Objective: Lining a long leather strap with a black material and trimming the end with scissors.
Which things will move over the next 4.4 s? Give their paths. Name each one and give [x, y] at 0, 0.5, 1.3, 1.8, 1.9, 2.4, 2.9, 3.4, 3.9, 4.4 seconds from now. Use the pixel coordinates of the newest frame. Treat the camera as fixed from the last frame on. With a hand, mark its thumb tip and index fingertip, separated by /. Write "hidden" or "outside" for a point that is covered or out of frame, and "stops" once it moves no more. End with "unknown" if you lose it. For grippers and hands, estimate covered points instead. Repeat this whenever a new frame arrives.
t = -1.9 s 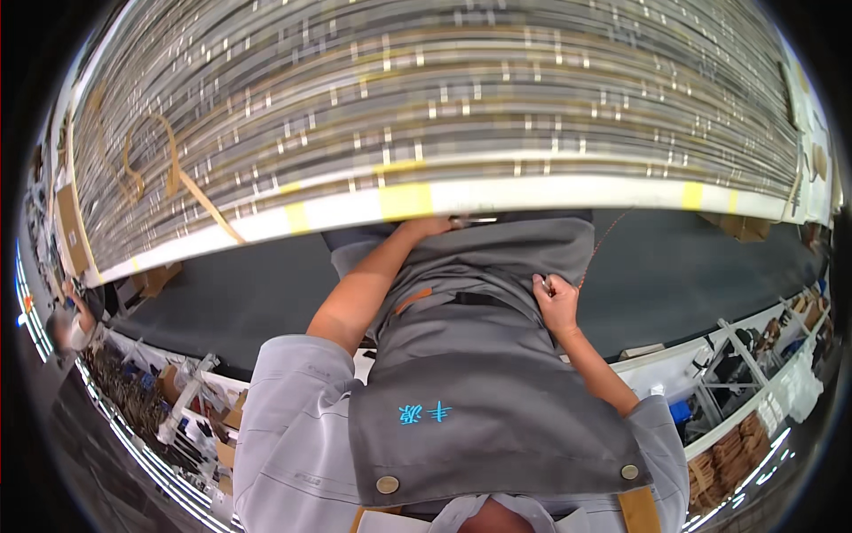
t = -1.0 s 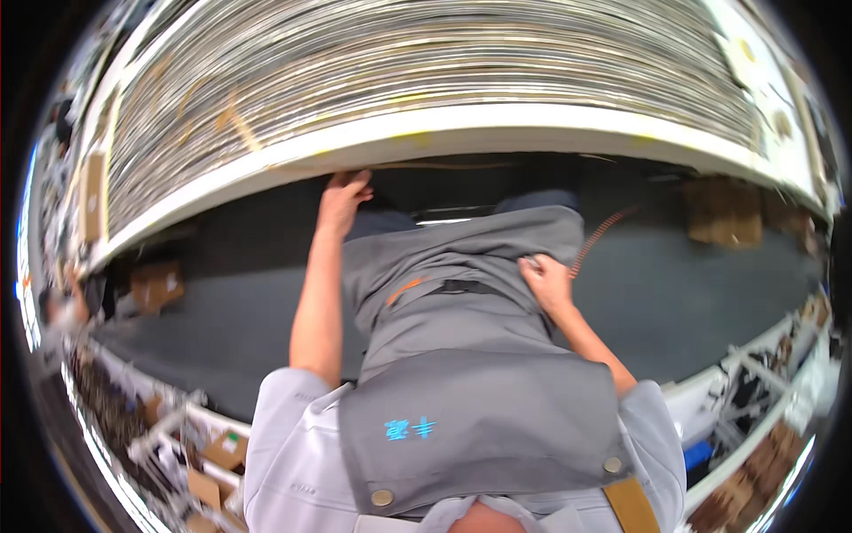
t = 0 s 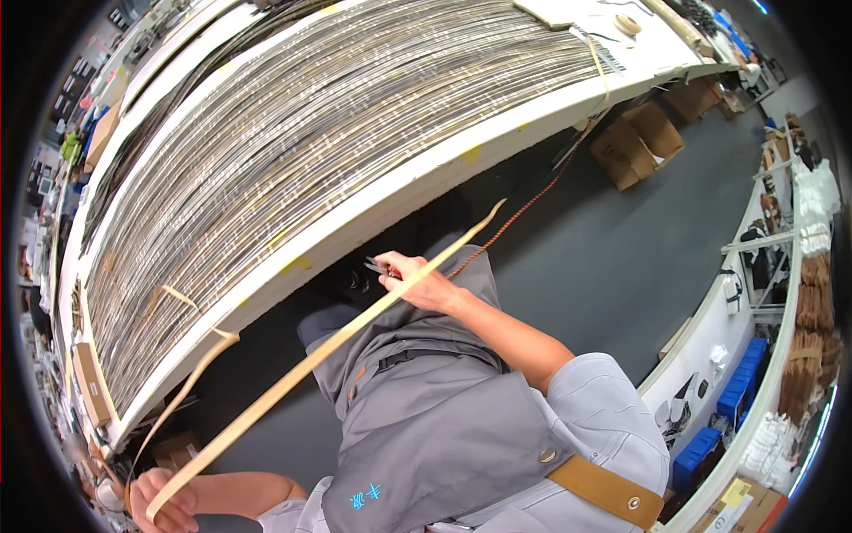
red thread snips: [381, 268] [505, 110] [505, 36] [503, 47] stops
long tan strap: [253, 413] [249, 401] [183, 318] [151, 337] [165, 349] [210, 373] [203, 370] [158, 295] [131, 273] [138, 266]
left hand: [151, 531]/outside [123, 509]/[124, 508] [86, 396]/[93, 392] [87, 386]/[92, 374] [86, 388]/[92, 379] [85, 448]/[98, 457] unknown
right hand: [381, 279]/[377, 259] [493, 117]/[503, 105] [496, 46]/[503, 37] [495, 113]/[478, 97] [488, 172]/[461, 152] [447, 288]/[437, 270] [365, 283]/[362, 282] [340, 288]/[336, 291] stops

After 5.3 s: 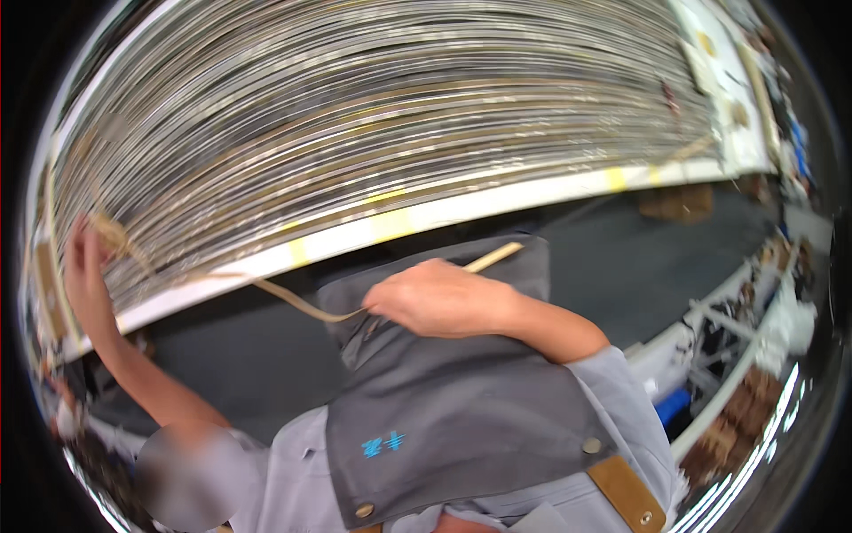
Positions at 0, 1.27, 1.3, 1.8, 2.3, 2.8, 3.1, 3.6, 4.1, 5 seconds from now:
long tan strap: [300, 304] [507, 239] [506, 238] [441, 237] [378, 246] [347, 319] [276, 237] [370, 281] [384, 276] [402, 293]
left hand: [99, 240]/[90, 229] [273, 302]/[267, 308] [270, 303]/[264, 309] [240, 312]/[245, 316] [219, 296]/[221, 305] [169, 281]/[167, 291] [200, 261]/[200, 244] [328, 294]/[329, 296] [341, 300]/[338, 295] [381, 304]/[394, 291]
right hand: [382, 312]/[379, 305] [631, 213]/[626, 209] [630, 214]/[626, 210] [566, 250]/[566, 241] [426, 314]/[430, 301] [371, 312]/[373, 308] [369, 304]/[375, 301] [411, 275]/[409, 275] [438, 269]/[443, 261] [431, 301]/[428, 286]

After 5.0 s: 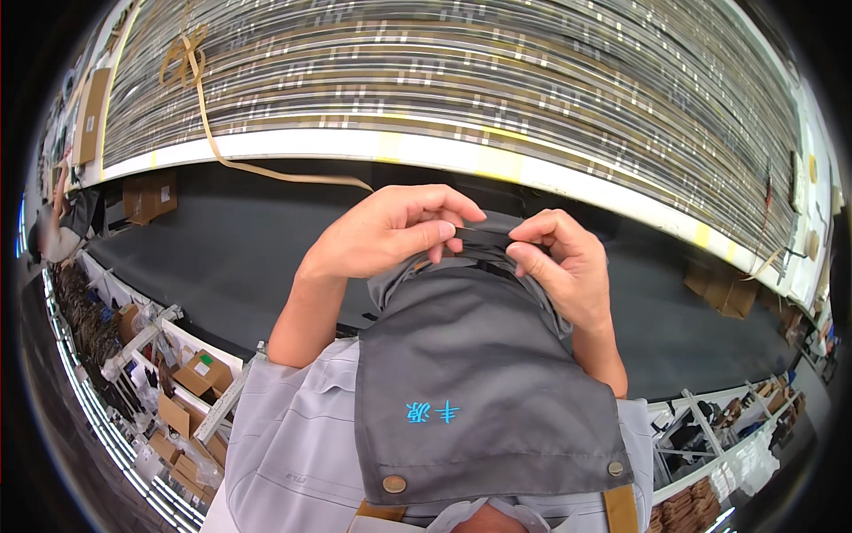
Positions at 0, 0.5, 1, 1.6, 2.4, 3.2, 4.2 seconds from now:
long tan strap: [482, 232] [464, 240] [495, 242] [487, 256] [477, 187] [507, 221] [526, 197]
black lining strip: hidden [497, 236] [507, 252] [534, 273] [473, 248] [509, 217] [499, 147]
left hand: [458, 231]/[475, 226] [453, 234]/[464, 240] [480, 235]/[497, 239] [447, 237]/[448, 234] [458, 245]/[450, 241] [493, 211]/[487, 209] [456, 140]/[455, 134]
right hand: [504, 254]/[508, 239] [522, 237]/[527, 224] [513, 237]/[515, 231] [575, 281]/[590, 283] [488, 254]/[487, 239] [523, 219]/[524, 219] [532, 151]/[532, 163]

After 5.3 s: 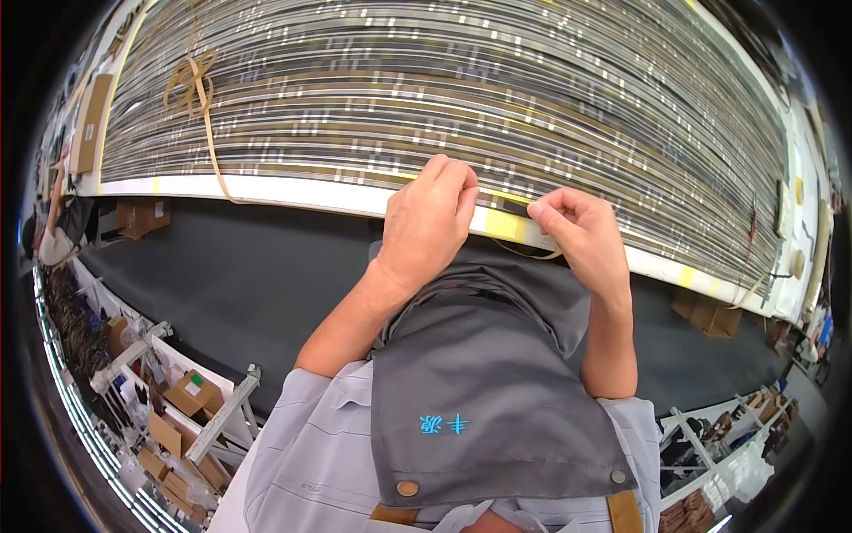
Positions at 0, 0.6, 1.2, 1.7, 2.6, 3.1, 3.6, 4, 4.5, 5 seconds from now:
long tan strap: [526, 255] [515, 252] [517, 252] [520, 247] [350, 220] [379, 223] [415, 229] [430, 227] [434, 233] [572, 263]
black lining strip: [506, 205] [498, 204] [501, 205] [520, 209] [522, 210] [539, 215] [576, 225] [581, 227] [595, 231] [605, 237]
left hand: [469, 192]/[468, 186] [478, 193]/[470, 191] [489, 197]/[471, 187] [486, 196]/[466, 190] [482, 197]/[464, 191] [518, 249]/[532, 231] [530, 262]/[559, 227] [528, 262]/[563, 221] stops
right hand: [535, 206]/[536, 217] [516, 202]/[521, 212] [517, 203]/[522, 213] [552, 218]/[560, 217] [562, 216]/[571, 219] [559, 215]/[571, 219] [600, 232]/[609, 231] [607, 230]/[614, 233] [635, 245]/[642, 243] [685, 268]/[689, 269]

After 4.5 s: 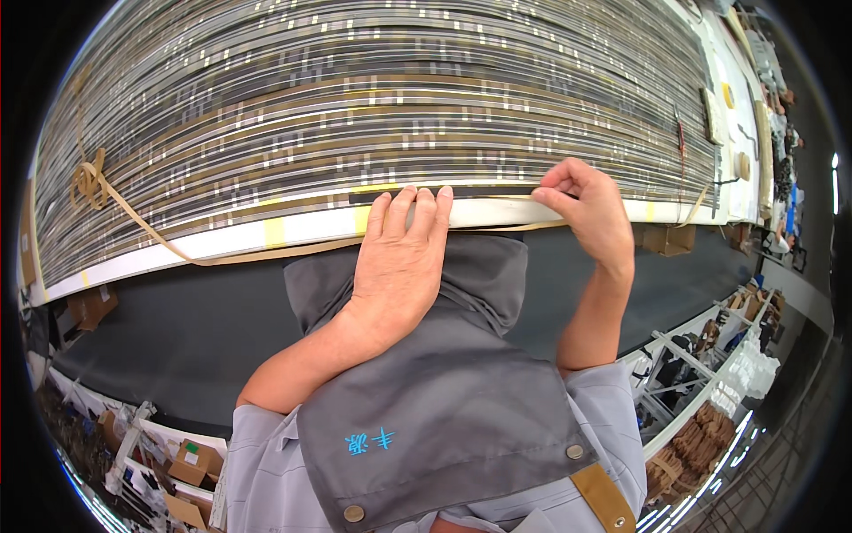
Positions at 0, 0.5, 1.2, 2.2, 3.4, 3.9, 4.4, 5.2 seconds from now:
long tan strap: [319, 247] [479, 230] [485, 225] [516, 225] [539, 227] [553, 224] stops
black lining strip: [486, 192] [501, 194] [512, 191] [530, 191] [558, 193] [569, 193] [575, 193] [579, 192]
left hand: [423, 248]/[446, 191] [424, 248]/[449, 190] [437, 242]/[465, 188] [466, 236]/[501, 186] [494, 236]/[533, 188] [517, 233]/[542, 187] [522, 233]/[550, 187] [540, 232]/[562, 190]
right hand: [537, 192]/[546, 188] [606, 200]/[613, 200] [612, 198]/[619, 200] [644, 198]/[648, 196] [657, 201]/[661, 200] [657, 202]/[661, 202] [674, 203]/[676, 203] [679, 206]/[681, 206]

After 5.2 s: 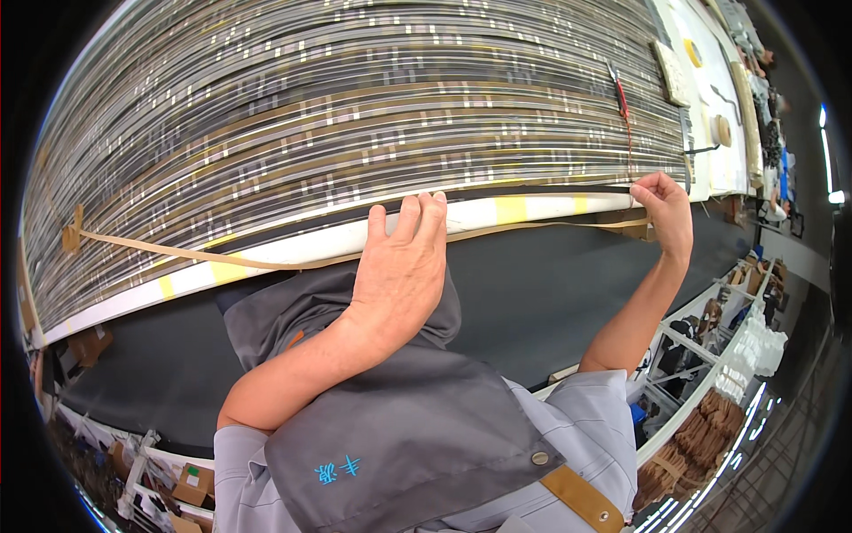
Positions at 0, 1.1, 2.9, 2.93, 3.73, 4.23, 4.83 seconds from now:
long tan strap: [479, 232] [489, 228] [495, 219] [499, 217] [492, 221] [354, 247] [372, 248]
black lining strip: [479, 192] [499, 189] [510, 184] stops
left hand: [419, 249]/[439, 196] [441, 244]/[460, 190] [465, 234]/[476, 185] [464, 234]/[476, 185] [460, 232]/[478, 185] [467, 234]/[480, 187] [468, 235]/[486, 186]
right hand: [631, 186]/[634, 185] [646, 184]/[648, 184] [663, 189]/[664, 178] [664, 189]/[664, 178] [660, 189]/[661, 184] [651, 191]/[650, 197] [666, 194]/[665, 193]

